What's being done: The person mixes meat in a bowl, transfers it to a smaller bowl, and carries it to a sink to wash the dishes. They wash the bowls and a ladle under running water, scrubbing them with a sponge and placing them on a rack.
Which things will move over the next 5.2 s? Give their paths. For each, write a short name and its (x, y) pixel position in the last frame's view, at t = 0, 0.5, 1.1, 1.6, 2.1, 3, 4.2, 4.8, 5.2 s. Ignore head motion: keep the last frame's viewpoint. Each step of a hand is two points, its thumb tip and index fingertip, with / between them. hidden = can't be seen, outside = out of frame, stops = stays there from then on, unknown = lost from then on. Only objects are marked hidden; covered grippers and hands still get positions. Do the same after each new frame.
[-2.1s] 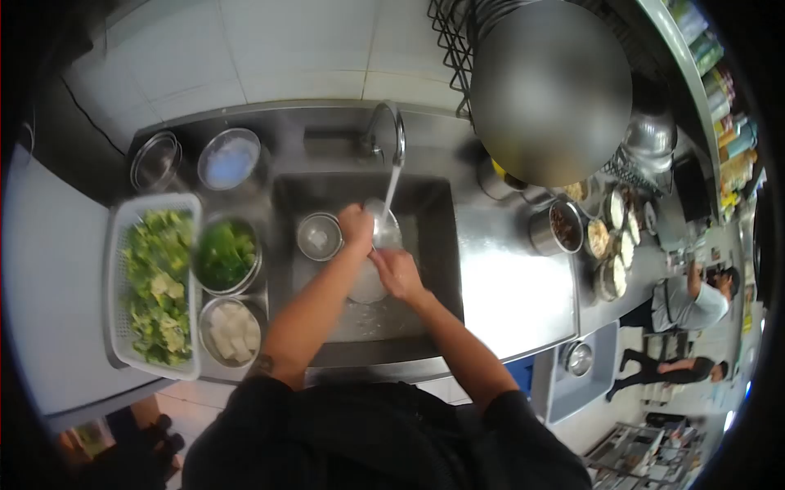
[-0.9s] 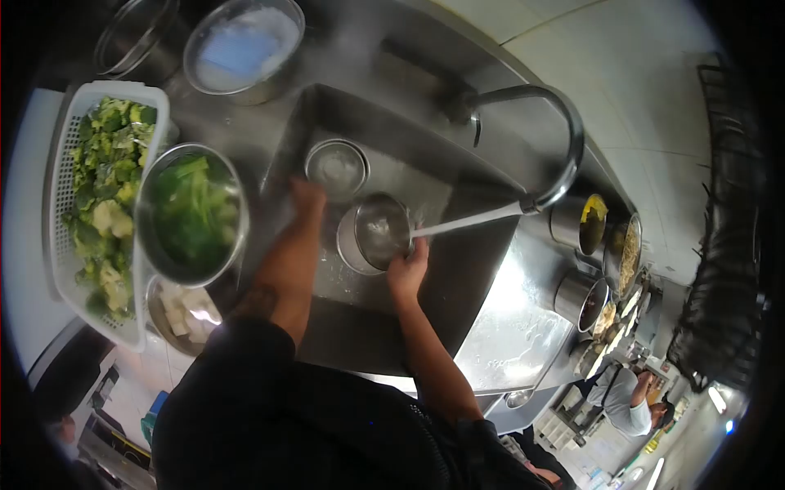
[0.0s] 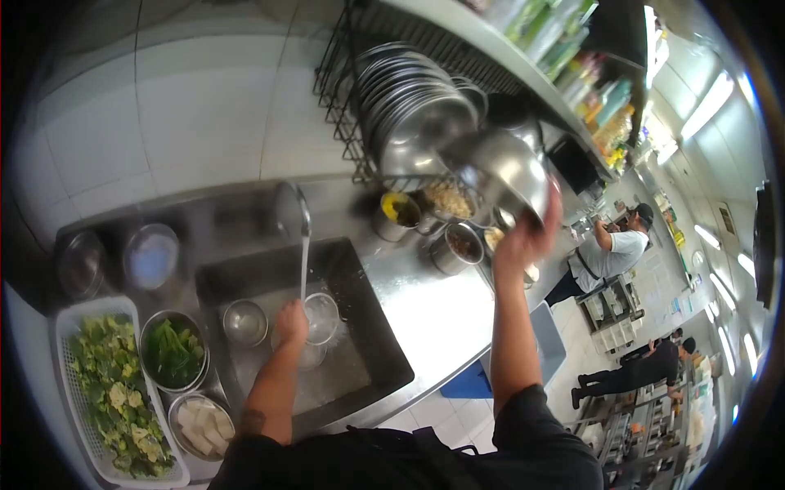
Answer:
steel mixing bowl: (497, 175) (436, 141) (422, 142) (422, 142) (422, 142) (422, 142) hidden hidden hidden
steel mixing bowl: (316, 318) (297, 317) (297, 318) (286, 313) (321, 290) (326, 299) hidden hidden hidden
steel mixing bowl: hidden hidden hidden (268, 326) (297, 298) (326, 300) hidden (432, 140) (432, 140)
steel mixing bowl: (244, 323) (244, 323) (244, 323) (244, 323) (244, 323) (244, 323) (244, 323) (249, 326) (303, 326)
left hand: (298, 309)/(295, 305) (288, 325)/(281, 320) (285, 328)/(283, 324) (270, 332)/(274, 325) (288, 302)/(294, 298) (328, 309)/(333, 296) (246, 346)/(240, 349) (248, 344)/(248, 345) (284, 340)/(288, 346)
right hand: (520, 203)/(538, 174) (470, 177)/(506, 150) (314, 296)/(319, 290) (294, 293)/(295, 289) (329, 287)/(337, 289) (354, 316)/(355, 311) (299, 308)/(297, 300) (296, 310)/(295, 312) (313, 332)/(312, 328)

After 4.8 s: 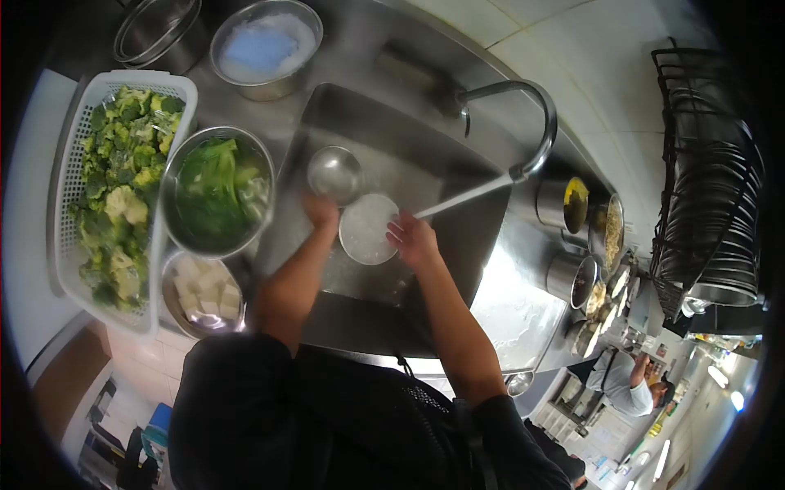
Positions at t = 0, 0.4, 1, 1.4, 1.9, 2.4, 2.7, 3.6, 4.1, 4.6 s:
steel mixing bowl: (334, 175) (395, 227) (389, 227) (418, 231) (486, 275) (698, 243) (681, 175) (667, 149) hidden hidden
steel mixing bowl: hidden (325, 179) (332, 174) (367, 209) (412, 229) (428, 219) (420, 231) (421, 253) (699, 388) (722, 279)
left hand: (318, 191)/(317, 192) (365, 227)/(362, 233) (323, 189)/(322, 188) (360, 217)/(356, 217) (421, 212)/(414, 208) (413, 203)/(413, 199) (431, 206)/(433, 203) (399, 262)/(410, 268) (329, 217)/(330, 218) (321, 193)/(315, 195)
right hand: (405, 210)/(400, 208) (402, 243)/(402, 234) (407, 238)/(417, 222) (430, 260)/(462, 239) (502, 331)/(533, 320) (696, 380)/(721, 395) unknown

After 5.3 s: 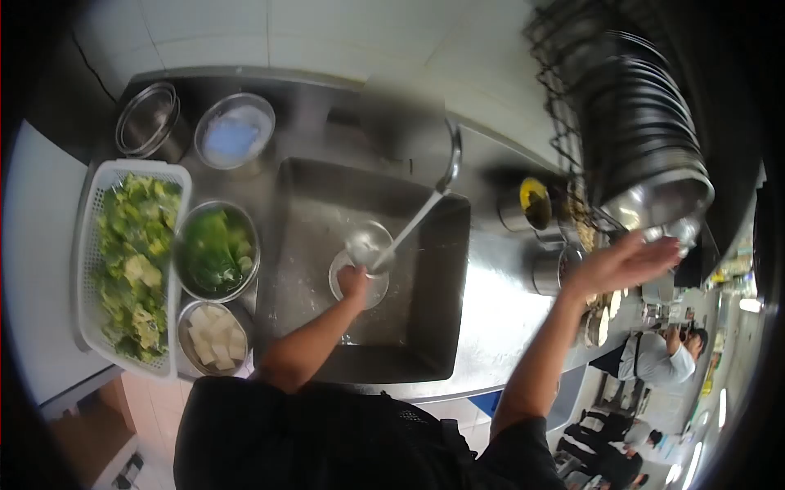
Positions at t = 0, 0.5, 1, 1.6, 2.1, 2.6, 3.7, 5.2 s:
small steel bowl: (369, 246) (397, 252) (401, 305) (715, 256) hidden hidden hidden hidden
straight-sided steel pot: (357, 281) (357, 281) (357, 281) (357, 281) (357, 281) (359, 275) (340, 290) (386, 289)
left hand: (360, 261)/(362, 266) (391, 257)/(386, 254) (388, 282)/(387, 278) (399, 298)/(394, 299) (351, 313)/(350, 310) (316, 342)/(314, 340) (328, 334)/(327, 331) (385, 258)/(380, 257)
right hand: (632, 225)/(677, 251) (374, 277)/(378, 261) (414, 317)/(425, 306) (695, 269)/(720, 251) (428, 250)/(429, 246) (352, 297)/(356, 294) (365, 279)/(362, 279) (390, 244)/(391, 247)

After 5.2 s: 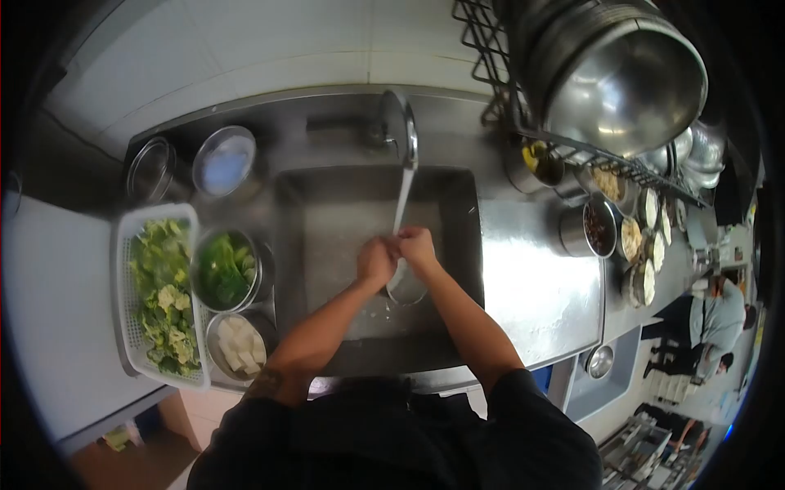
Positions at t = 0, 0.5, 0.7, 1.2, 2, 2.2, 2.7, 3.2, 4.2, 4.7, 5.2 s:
straight-sided steel pot: (404, 277) (324, 288) (318, 297) (320, 314) (360, 305) (367, 297) (369, 301) (379, 285) (392, 309) (397, 316) (401, 321)
blue sponge: (222, 167) (222, 167) (222, 167) (217, 165) hidden hidden hidden hidden (408, 265) (393, 257) (423, 249)
left hand: (392, 247)/(388, 247) (345, 311)/(346, 308) (339, 317)/(339, 316) (343, 335)/(340, 334) (360, 297)/(363, 291) (363, 291)/(374, 276) (348, 283)/(347, 267) (351, 271)/(345, 257) (360, 292)/(369, 282) (365, 297)/(373, 285) (374, 302)/(381, 293)
right hand: (391, 231)/(394, 234) (389, 123)/(387, 134) (351, 155)/(350, 157) (225, 171)/(209, 172) (366, 326)/(357, 313) (364, 299)/(356, 285) (377, 301)/(372, 279) (375, 305)/(374, 290) (402, 267)/(414, 253) (388, 247)/(396, 253) (422, 244)/(425, 250)

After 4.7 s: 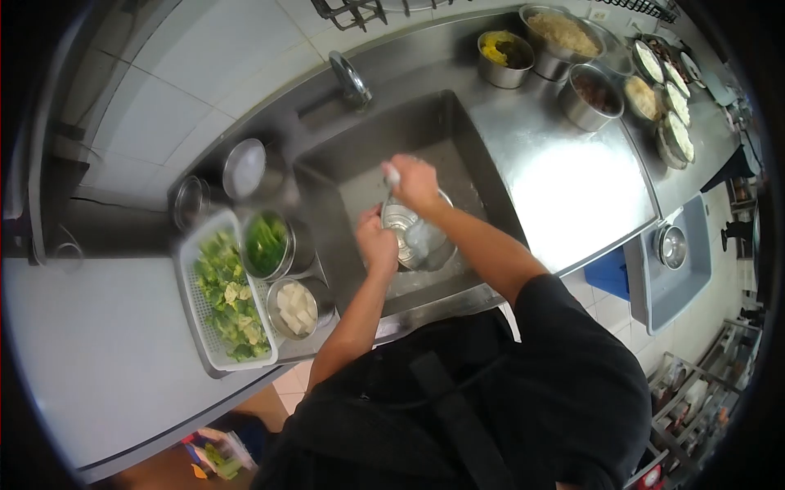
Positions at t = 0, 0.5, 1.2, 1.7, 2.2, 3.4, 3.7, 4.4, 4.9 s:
straight-sided steel pot: (417, 230) (416, 229) (431, 218) (436, 224) (415, 223) (434, 214) (424, 212) (423, 213) (429, 223)
blue sponge: (392, 178) (421, 164) (403, 172) (396, 188) (397, 186) (387, 185) (436, 147) (426, 151) (385, 168)
left hand: (385, 224)/(388, 211) (388, 222)/(393, 212) (396, 206)/(389, 211) (399, 212)/(394, 214) (388, 208)/(381, 211) (396, 207)/(388, 208) (389, 210)/(384, 217) (396, 211)/(404, 200) (388, 208)/(384, 211)
right hand: (379, 167)/(391, 171) (413, 157)/(421, 164) (394, 150)/(402, 154) (388, 172)/(394, 172) (396, 190)/(392, 167) (380, 169)/(388, 165) (435, 135)/(437, 147) (411, 144)/(412, 143) (381, 152)/(393, 162)

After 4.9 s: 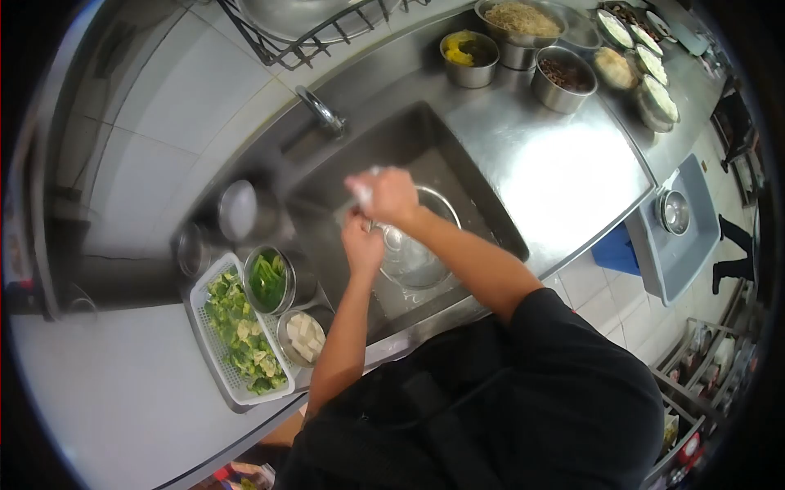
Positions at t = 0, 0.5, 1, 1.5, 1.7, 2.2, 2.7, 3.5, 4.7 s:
straight-sided steel pot: (417, 238) (417, 233) (397, 215) (393, 213) (398, 212) (399, 213) (388, 203) (397, 222) (404, 210)
blue sponge: (364, 192) (395, 167) (365, 214) (382, 211) (388, 211) (401, 209) (390, 240) (407, 226) (392, 250)
left hand: (374, 230)/(371, 234) (385, 233)/(386, 223) (357, 211)/(353, 224) (362, 207)/(364, 204) (364, 206)/(363, 210) (368, 205)/(373, 202) (353, 202)/(353, 201) (360, 213)/(359, 214) (367, 228)/(366, 214)
right hand: (356, 178)/(370, 185) (376, 165)/(377, 164) (368, 203)/(367, 210) (372, 236)/(367, 245) (394, 237)/(396, 235) (401, 240)/(394, 225) (397, 244)/(388, 229) (414, 249)/(397, 238) (403, 252)/(391, 241)

